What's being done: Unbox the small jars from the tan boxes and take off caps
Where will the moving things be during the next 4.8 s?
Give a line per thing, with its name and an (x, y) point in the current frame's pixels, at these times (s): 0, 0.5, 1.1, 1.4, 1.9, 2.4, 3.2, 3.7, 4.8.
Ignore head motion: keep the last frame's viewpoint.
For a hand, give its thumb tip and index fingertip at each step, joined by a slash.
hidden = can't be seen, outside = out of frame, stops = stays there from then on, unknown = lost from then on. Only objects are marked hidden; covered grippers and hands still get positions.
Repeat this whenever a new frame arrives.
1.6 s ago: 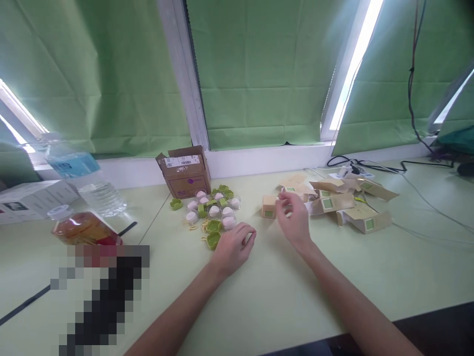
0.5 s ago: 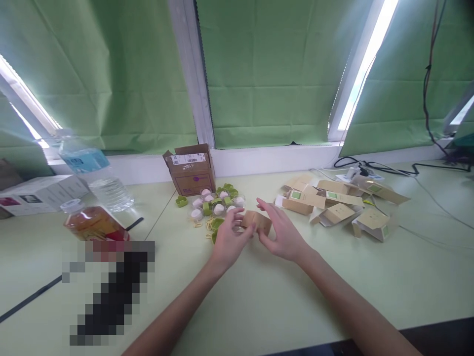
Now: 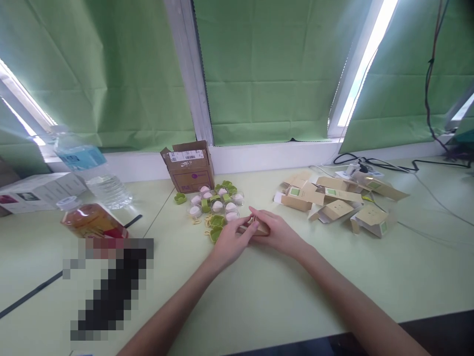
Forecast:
left hand: (257, 224)/(257, 218) (260, 239)/(267, 226) (258, 241)/(264, 226) (260, 242)/(266, 225) (259, 246)/(266, 228) (248, 234)/(252, 219) (260, 232)/(260, 220) (250, 220)/(252, 218) (258, 230)/(258, 227)
right hand: (249, 238)/(246, 210) (260, 243)/(251, 210) (262, 246)/(250, 216) (262, 246)/(251, 216) (263, 246)/(250, 219) (252, 239)/(241, 211) (257, 237)/(251, 214) (256, 233)/(250, 213) (262, 228)/(255, 214)

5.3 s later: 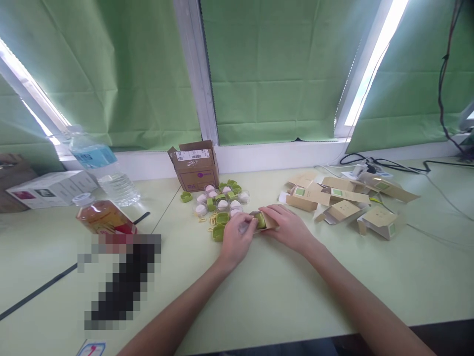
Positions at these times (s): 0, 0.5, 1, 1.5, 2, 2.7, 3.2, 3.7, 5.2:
small tan box with green label: (267, 220) (289, 210) stops
green jar cap: (260, 221) (252, 215) (252, 215) (261, 211) (260, 216) (261, 216) (262, 216) (260, 217) (252, 216)
small clear jar with pink contents: hidden hidden hidden (253, 216) (252, 218) (259, 221) (252, 214) (241, 219) (241, 234)
left hand: (255, 219)/(256, 225) (246, 211)/(248, 211) (248, 214)/(250, 212) (261, 224)/(257, 207) (256, 224)/(259, 217) (259, 227)/(262, 227) (259, 218)/(258, 213) (247, 222)/(241, 221) (256, 213)/(255, 208)
right hand: (263, 229)/(258, 211) (264, 222)/(257, 207) (248, 233)/(251, 204) (260, 214)/(261, 208) (258, 222)/(256, 210) (265, 222)/(256, 211) (260, 220)/(256, 209) (260, 215)/(259, 207) (262, 220)/(256, 214)

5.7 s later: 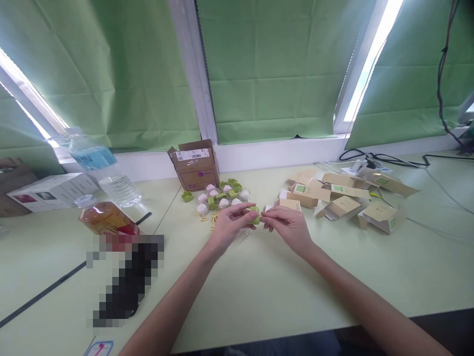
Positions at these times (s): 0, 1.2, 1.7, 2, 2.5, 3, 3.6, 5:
small tan box with green label: (291, 206) (291, 206) (291, 206) (291, 206) (291, 206) (291, 206) (291, 206) (267, 210)
green jar cap: (255, 216) (255, 216) (255, 216) (256, 220) (260, 229) (258, 236) (258, 218) hidden
left hand: (257, 214)/(257, 206) (255, 211)/(256, 205) (257, 213)/(256, 207) (258, 216)/(256, 219) (260, 220)/(261, 228) (259, 233)/(261, 239) (210, 203)/(208, 208) (266, 226)/(255, 210)
right hand: (263, 219)/(260, 221) (265, 219)/(259, 218) (261, 220)/(264, 221) (260, 227)/(258, 209) (260, 239)/(260, 222) (263, 249)/(257, 230) (260, 225)/(259, 218) (273, 199)/(271, 201)

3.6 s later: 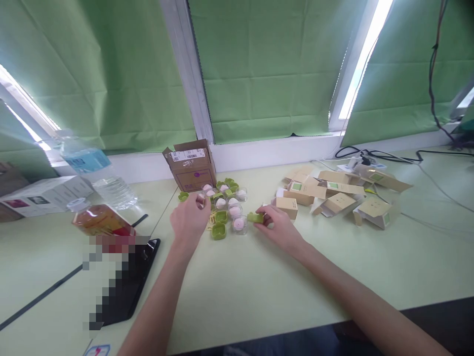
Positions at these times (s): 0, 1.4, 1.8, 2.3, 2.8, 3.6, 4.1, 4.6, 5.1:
small tan box with green label: (287, 207) (262, 209) (262, 211) (265, 210) (261, 214) (265, 210) (266, 208) (269, 203) (271, 201)
left hand: (206, 203)/(204, 209) (262, 225)/(251, 210) (255, 223)/(249, 207) (255, 224)/(252, 206) (258, 230)/(252, 221) (259, 224)/(249, 226) (260, 222)/(250, 223) (261, 219)/(251, 215) (259, 217)/(252, 202)
right hand: (256, 224)/(255, 217) (269, 198)/(267, 200) (267, 202)/(265, 199) (270, 204)/(267, 195) (268, 211)/(261, 200) (266, 207)/(262, 195) (267, 205)/(263, 193) (269, 201)/(265, 190) (270, 200)/(266, 189)

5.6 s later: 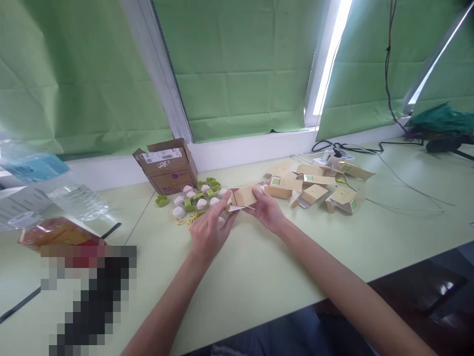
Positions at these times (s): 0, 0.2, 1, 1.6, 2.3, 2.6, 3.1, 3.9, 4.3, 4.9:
small tan box with green label: (244, 197) (250, 195) (246, 197) (237, 198) (230, 200) (230, 200) (219, 216) (220, 214) (229, 211) (269, 182)
left hand: (233, 211)/(228, 200) (232, 216)/(233, 209) (239, 220)/(234, 219) (228, 217)/(232, 212) (230, 220)/(227, 227) (240, 219)/(222, 203) (229, 213)/(209, 192) (225, 210)/(215, 203) (229, 209)/(230, 222) (249, 229)/(249, 237)
right hand: (253, 188)/(251, 187) (258, 186)/(254, 185) (254, 194)/(250, 180) (245, 195)/(239, 195) (234, 218)/(237, 189) (245, 219)/(238, 189) (244, 217)/(228, 207) (235, 227)/(224, 217) (237, 209)/(234, 209) (269, 181)/(271, 189)

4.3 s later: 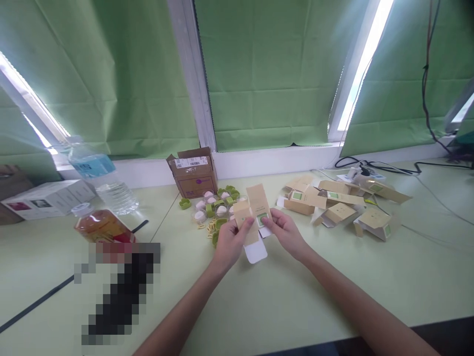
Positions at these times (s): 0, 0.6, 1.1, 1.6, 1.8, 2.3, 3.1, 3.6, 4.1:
small tan box with green label: (253, 220) (293, 195) (293, 205) stops
left hand: (254, 218)/(253, 231) (271, 241)/(270, 250) (269, 249)/(270, 254) (268, 250)/(263, 254) (268, 250)/(264, 255) (272, 252)/(275, 255) (271, 250)/(274, 254) (269, 249)/(271, 253) (235, 216)/(233, 222)
right hand: (263, 219)/(258, 219) (293, 194)/(294, 203) (268, 216)/(270, 223) (257, 227)/(268, 237) (257, 227)/(268, 237) (263, 220)/(266, 228) (263, 222)/(267, 231) (262, 221)/(266, 230) (262, 221)/(263, 228)

